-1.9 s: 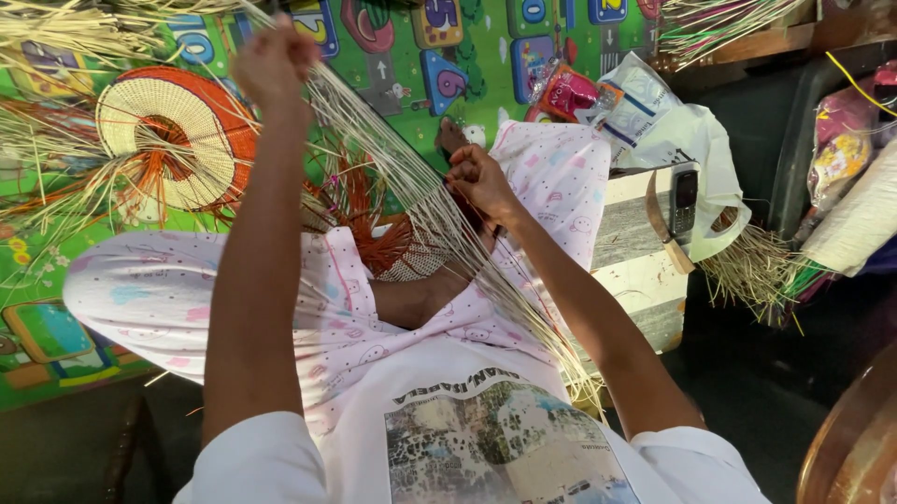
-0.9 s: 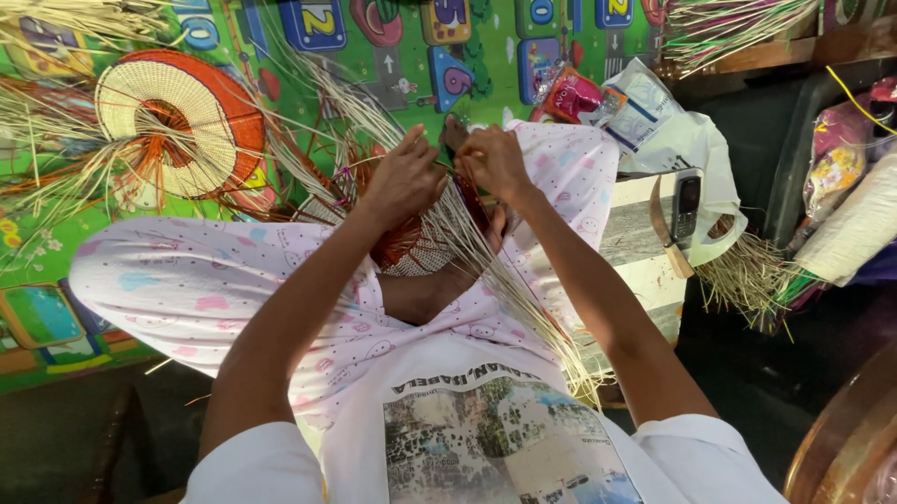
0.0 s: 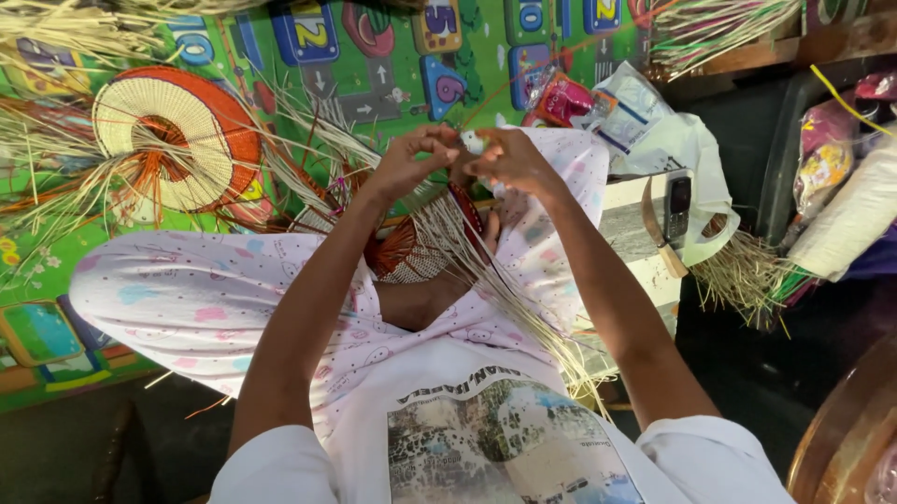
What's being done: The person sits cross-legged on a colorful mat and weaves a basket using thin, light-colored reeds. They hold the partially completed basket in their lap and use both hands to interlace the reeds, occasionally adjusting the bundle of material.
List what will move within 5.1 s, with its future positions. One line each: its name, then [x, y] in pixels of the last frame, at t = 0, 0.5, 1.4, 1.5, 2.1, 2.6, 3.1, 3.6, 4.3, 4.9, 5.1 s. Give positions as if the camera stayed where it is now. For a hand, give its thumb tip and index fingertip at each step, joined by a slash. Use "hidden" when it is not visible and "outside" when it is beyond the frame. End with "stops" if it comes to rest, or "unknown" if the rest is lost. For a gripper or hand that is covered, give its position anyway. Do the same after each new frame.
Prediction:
bundle of thin pale reeds: [443, 224] [442, 223] [438, 224] [436, 221] [438, 224] [429, 217] [441, 227] [428, 206] stops
long orange reed strand: [512, 84] [513, 89] [475, 101] [480, 94] [472, 124] [489, 78] [444, 141] [401, 203] [354, 222] [221, 462] [234, 463]
left hand: [455, 155]/[452, 161] [449, 163]/[444, 169] [439, 160]/[431, 165] [445, 155]/[433, 148] [447, 159]/[448, 143] [434, 148]/[430, 148] [439, 190]/[430, 191] [372, 232]/[362, 240] [312, 239]/[295, 245] [264, 424]/[250, 429] [279, 418]/[267, 427]
right hand: [461, 172]/[468, 134] [660, 40]/[617, 51] [564, 103]/[555, 98] [467, 173]/[462, 158] [485, 109]/[478, 110] [441, 190]/[436, 175] [442, 172]/[438, 170] [425, 180]/[428, 180] [392, 254]/[378, 240] [390, 254]/[382, 243] [401, 246]/[384, 223]

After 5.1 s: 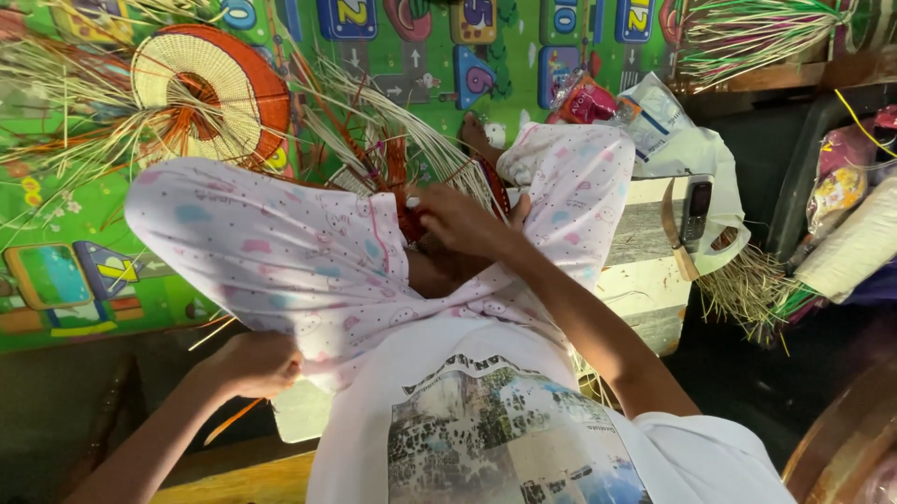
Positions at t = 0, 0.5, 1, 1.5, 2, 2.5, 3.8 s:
partly woven orange and cream basket: [448, 204] [458, 222] [462, 205] [456, 217] [456, 209] stops
bundle of thin pale reeds: [460, 171] [479, 198] [499, 140] [427, 113] [428, 95] [427, 113] [421, 122]
left hand: [286, 376]/[274, 384] [467, 152]/[459, 173] [444, 194]/[445, 195] [442, 189]/[437, 180] [460, 180]/[447, 173] [439, 188]/[434, 179] [458, 172]/[443, 163]
right hand: [429, 213]/[415, 188] [486, 176]/[481, 171] [503, 118]/[493, 136] [444, 167]/[459, 166] [432, 144]/[449, 144] [450, 164]/[462, 159] [466, 168]/[464, 161]

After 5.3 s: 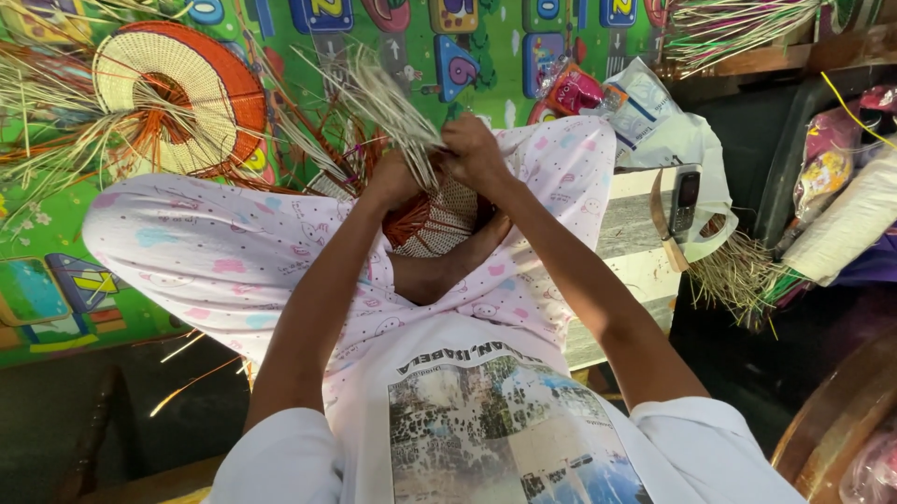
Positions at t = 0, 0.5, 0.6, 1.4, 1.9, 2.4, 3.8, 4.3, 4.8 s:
left hand: [440, 171]/[435, 157] [443, 179]/[432, 162] [444, 171]/[429, 159] [431, 178]/[422, 168] [442, 167]/[427, 159] [442, 167]/[422, 176] [439, 162]/[423, 142] [445, 165]/[431, 151] [450, 162]/[438, 155]
right hand: [435, 155]/[448, 152] [437, 150]/[445, 148] [425, 146]/[436, 147] [451, 173]/[464, 172] [444, 168]/[451, 164] [442, 148]/[445, 145] [434, 163]/[450, 162] [434, 146]/[438, 141] [435, 150]/[436, 144]

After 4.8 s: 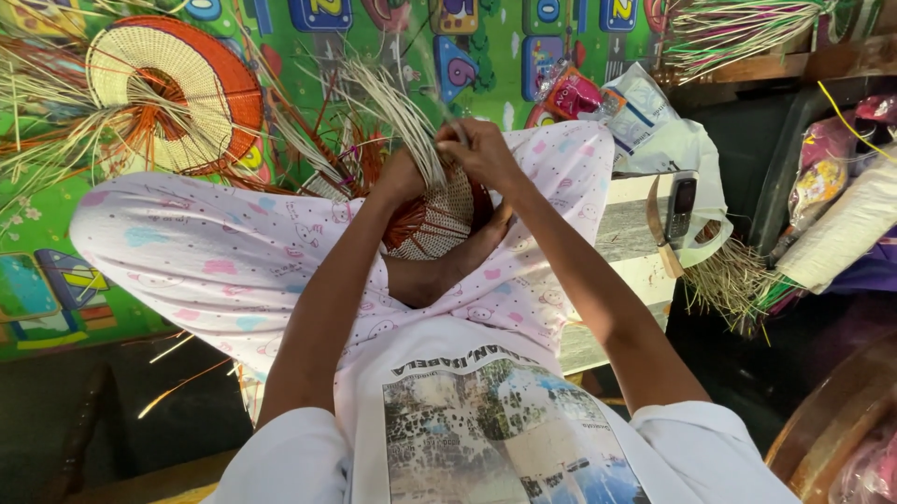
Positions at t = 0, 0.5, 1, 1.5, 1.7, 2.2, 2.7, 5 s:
bundle of thin pale reeds: [406, 123] [406, 122] [413, 124] [413, 122] [414, 126] [407, 122] [416, 122] [454, 179]
left hand: [454, 160]/[442, 153] [455, 158]/[444, 159] [443, 162]/[429, 158] [449, 155]/[428, 169] stops
right hand: [439, 148]/[440, 142] [462, 168]/[465, 162] [456, 174]/[457, 168] [448, 146]/[448, 135] [451, 153]/[452, 146] [457, 162]/[465, 162] [450, 137]/[449, 121] [672, 289]/[672, 279]

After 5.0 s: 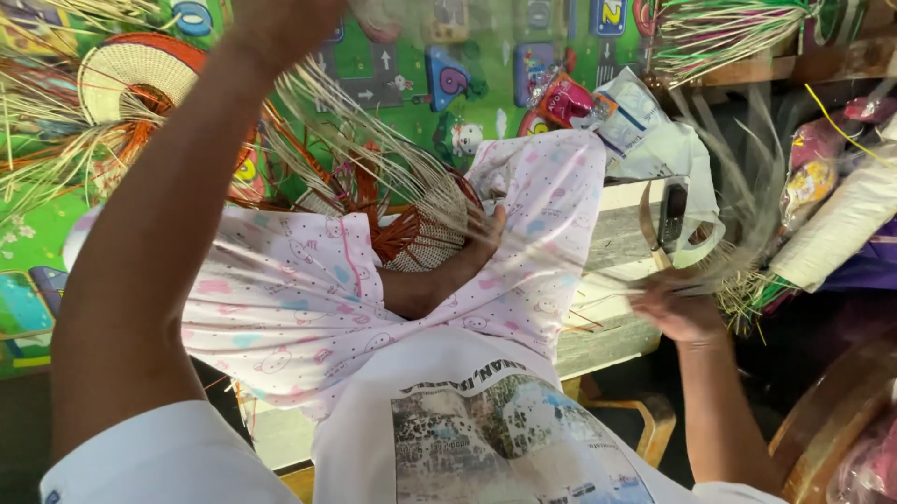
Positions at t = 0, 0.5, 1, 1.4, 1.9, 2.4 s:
partly woven orange and cream basket: [428, 224] [428, 224] [428, 224] [409, 217] stops
bundle of thin pale reeds: [435, 189] [439, 196] [441, 208] [434, 205] stops
right hand: [650, 294]/[649, 285] [639, 364]/[630, 365] [622, 262]/[640, 256] [445, 166]/[439, 160] [442, 159]/[438, 156] [435, 154]/[437, 151]

